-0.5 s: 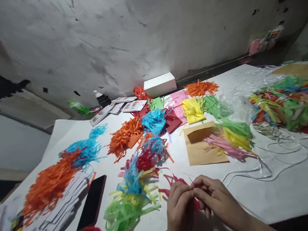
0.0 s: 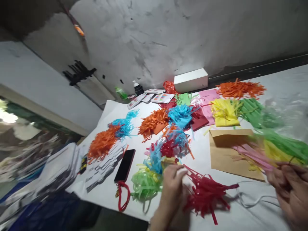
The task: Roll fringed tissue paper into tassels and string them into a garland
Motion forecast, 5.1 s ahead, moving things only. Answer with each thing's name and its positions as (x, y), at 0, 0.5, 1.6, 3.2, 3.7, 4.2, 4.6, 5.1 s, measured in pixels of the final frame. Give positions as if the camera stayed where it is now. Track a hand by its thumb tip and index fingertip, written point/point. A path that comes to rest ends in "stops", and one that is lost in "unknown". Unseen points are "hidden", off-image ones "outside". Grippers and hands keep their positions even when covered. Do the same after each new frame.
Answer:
blue tissue tassel: (155, 157) (146, 160) (209, 190) (236, 211) stops
blue tissue tassel: (179, 138) (179, 138) (179, 138) (173, 149) (179, 147) stops
orange tissue tassel: (172, 132) (172, 132) (172, 132) (172, 132) (182, 138) (202, 187) (216, 204) (217, 203)
needle with white string: (291, 161) (233, 173) (220, 187) hidden hidden (229, 187) (228, 189) (225, 192)
left hand: (185, 180)/(191, 175) (146, 168)/(147, 166) (210, 191)/(214, 187) (163, 144)/(170, 147) (181, 130)/(182, 132) (211, 182)/(212, 174) (220, 191)/(218, 190) (216, 186)/(215, 184)
right hand: (277, 166)/(276, 166) (227, 183)/(225, 178) (220, 190)/(218, 197) unknown

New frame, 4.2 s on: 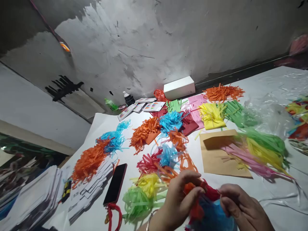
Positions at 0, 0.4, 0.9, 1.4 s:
orange tissue tassel: (192, 196) (208, 212) (208, 210) (208, 205)
left hand: (200, 189)/(201, 180) (211, 197)/(210, 196) (207, 192)/(207, 190) (206, 191)/(207, 189)
right hand: (222, 194)/(213, 189) (219, 191)/(213, 192) (220, 201)/(215, 206) (220, 202)/(216, 206)

